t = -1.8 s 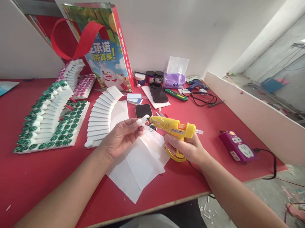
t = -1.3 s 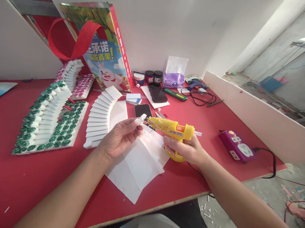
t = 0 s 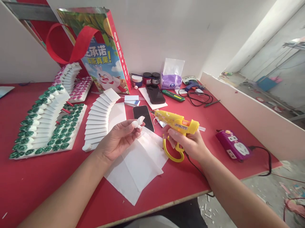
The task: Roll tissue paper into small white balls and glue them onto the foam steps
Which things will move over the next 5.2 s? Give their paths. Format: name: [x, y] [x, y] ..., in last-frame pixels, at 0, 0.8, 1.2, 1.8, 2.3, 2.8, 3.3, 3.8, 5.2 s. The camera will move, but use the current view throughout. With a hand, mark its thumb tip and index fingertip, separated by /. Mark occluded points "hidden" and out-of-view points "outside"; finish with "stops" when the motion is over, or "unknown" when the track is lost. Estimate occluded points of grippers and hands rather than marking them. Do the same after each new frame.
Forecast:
yellow hot glue gun: [179, 124] [198, 116] [196, 116] stops
small white tissue ball: [139, 122] [140, 125] [138, 122] [136, 120] [136, 121] [135, 122] [136, 124] [137, 126] [132, 122]
left hand: [137, 124]/[138, 122] [140, 127]/[139, 125] [139, 126]/[137, 122] [137, 124]/[134, 121] [138, 124]/[135, 121] [138, 124]/[135, 122] [139, 124]/[135, 124] [140, 125]/[135, 125] [132, 120]/[131, 118]
right hand: [170, 128]/[168, 135] [192, 126]/[204, 129] [146, 129]/[146, 114] [142, 128]/[140, 119] [141, 128]/[139, 119] [141, 129]/[138, 121] [144, 130]/[135, 124] [145, 130]/[135, 127] [145, 127]/[136, 124]

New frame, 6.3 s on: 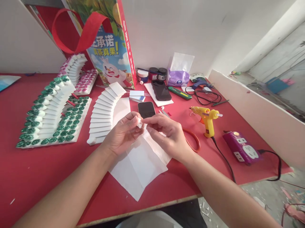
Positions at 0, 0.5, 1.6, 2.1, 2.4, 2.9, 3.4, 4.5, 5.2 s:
small white tissue ball: [140, 121] [139, 121] [139, 121] [140, 123] [142, 122] [142, 121] [143, 121] [143, 124] [149, 130]
left hand: [140, 116]/[138, 120] [142, 117]/[139, 119] [140, 117]/[138, 120] [141, 119]/[140, 120] [143, 119]/[141, 117] [146, 121]/[142, 117] [149, 124]/[146, 115] [148, 122]/[148, 113] [152, 130]/[156, 122]
right hand: [150, 130]/[141, 124] [150, 123]/[154, 125] [161, 107]/[161, 118] [153, 116]/[153, 123] [150, 125]/[141, 121] [150, 129]/[140, 124] [153, 126]/[143, 122] [156, 121]/[150, 115] [161, 108]/[166, 120]

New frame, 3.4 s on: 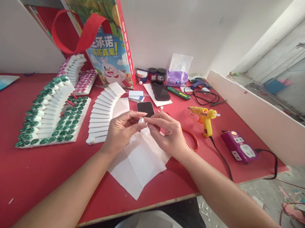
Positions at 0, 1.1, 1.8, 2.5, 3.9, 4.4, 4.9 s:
small white tissue ball: [142, 121] [142, 123] [147, 130] [144, 122] [148, 121] [147, 118] [149, 121]
left hand: [148, 124]/[145, 115] [146, 121]/[147, 113] [150, 129]/[154, 122] [147, 122]/[146, 118] [147, 124]/[151, 119] [146, 121]/[149, 114] [149, 125]/[154, 118]
right hand: [152, 125]/[142, 122] [154, 120]/[149, 115] [160, 108]/[165, 119] [156, 112]/[163, 123] [148, 122]/[153, 122] [148, 122]/[149, 116] [147, 121]/[152, 121]

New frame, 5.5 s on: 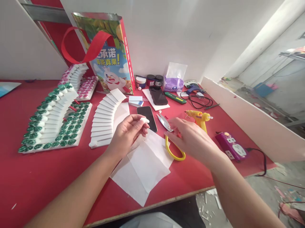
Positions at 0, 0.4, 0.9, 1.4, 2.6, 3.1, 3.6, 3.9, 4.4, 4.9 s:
small white tissue ball: [144, 120] [148, 123] [151, 125] [154, 129] [161, 135] [161, 136] [163, 136] [164, 127] [162, 115] [153, 107]
scissors with yellow and red handles: [172, 136] [172, 135] [182, 141] [171, 146] [173, 156] [174, 156] [172, 152] [172, 142] [170, 129] [181, 115]
left hand: [147, 121]/[145, 120] [147, 125]/[146, 121] [151, 127]/[149, 123] [155, 131]/[152, 127] [161, 136]/[158, 134] [162, 137]/[159, 136] [164, 137]/[162, 136] [165, 129]/[163, 128] [164, 117]/[162, 116] [157, 109]/[152, 106]
right hand: [168, 134]/[169, 129] [177, 144]/[176, 135] [171, 156]/[179, 137] [157, 166]/[167, 140] [164, 162]/[171, 153] [163, 163]/[172, 152] [156, 160]/[168, 147] [158, 148]/[168, 141] [159, 134]/[168, 133] [170, 117]/[176, 118]

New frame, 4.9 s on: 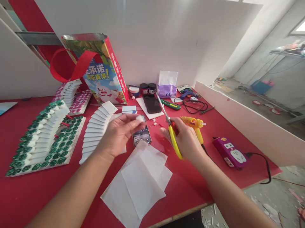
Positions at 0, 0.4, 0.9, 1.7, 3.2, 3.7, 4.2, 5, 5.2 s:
small white tissue ball: [140, 118] [130, 120] [129, 121] [131, 124] [133, 124] [133, 124] [134, 125] [135, 126] [136, 128]
scissors with yellow and red handles: [170, 124] [161, 122] [148, 131] [148, 132] [149, 132] [149, 133] [148, 133] [166, 149] [163, 160]
left hand: [143, 121]/[139, 118] [130, 121]/[128, 116] [130, 124]/[128, 119] [133, 126]/[131, 122] [136, 128]/[132, 121] [137, 128]/[133, 122] [137, 127]/[133, 122] [134, 128]/[137, 124] [136, 128]/[138, 125]
right hand: [158, 127]/[167, 127] [150, 129]/[156, 118] [144, 149]/[151, 125] [143, 142]/[151, 126] [144, 141]/[150, 126] [144, 141]/[151, 126] [145, 139]/[151, 127] [173, 148]/[176, 148] [187, 139]/[197, 146]

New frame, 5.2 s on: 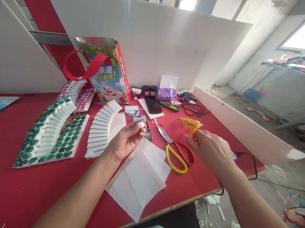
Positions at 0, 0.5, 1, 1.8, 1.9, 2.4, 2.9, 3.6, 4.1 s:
yellow hot glue gun: [192, 125] [193, 124] [164, 122] [159, 126] stops
small white tissue ball: [142, 125] [137, 128] [134, 125] stops
left hand: [142, 125]/[143, 123] [137, 129]/[137, 124] [135, 126]/[134, 122] stops
right hand: [185, 137]/[194, 144] [185, 127]/[190, 133] [158, 125]/[160, 135] [154, 128]/[162, 140] [154, 128]/[162, 141] [154, 129]/[161, 142] stops

